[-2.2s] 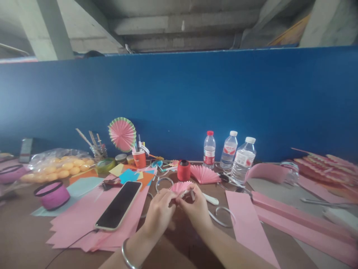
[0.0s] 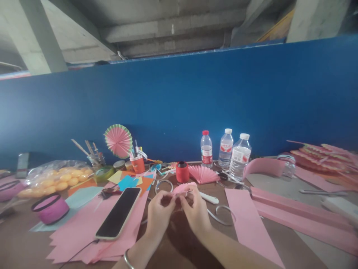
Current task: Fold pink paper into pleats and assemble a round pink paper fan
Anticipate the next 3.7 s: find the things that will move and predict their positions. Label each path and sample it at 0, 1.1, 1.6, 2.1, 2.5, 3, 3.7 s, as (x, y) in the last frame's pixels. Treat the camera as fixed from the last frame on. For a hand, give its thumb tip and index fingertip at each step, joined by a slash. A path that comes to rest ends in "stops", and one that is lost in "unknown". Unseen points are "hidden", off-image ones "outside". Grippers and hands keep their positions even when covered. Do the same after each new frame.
left hand: (175, 197)/(175, 200) (171, 194)/(168, 193) (170, 195)/(172, 193) (171, 196)/(175, 194) (172, 196)/(174, 194) (171, 195)/(172, 192) (170, 195)/(169, 192)
right hand: (182, 196)/(183, 193) (187, 189)/(186, 189) (187, 191)/(187, 193) (187, 191)/(191, 195) (186, 193)/(192, 198) (185, 195)/(189, 199) (186, 191)/(186, 191)

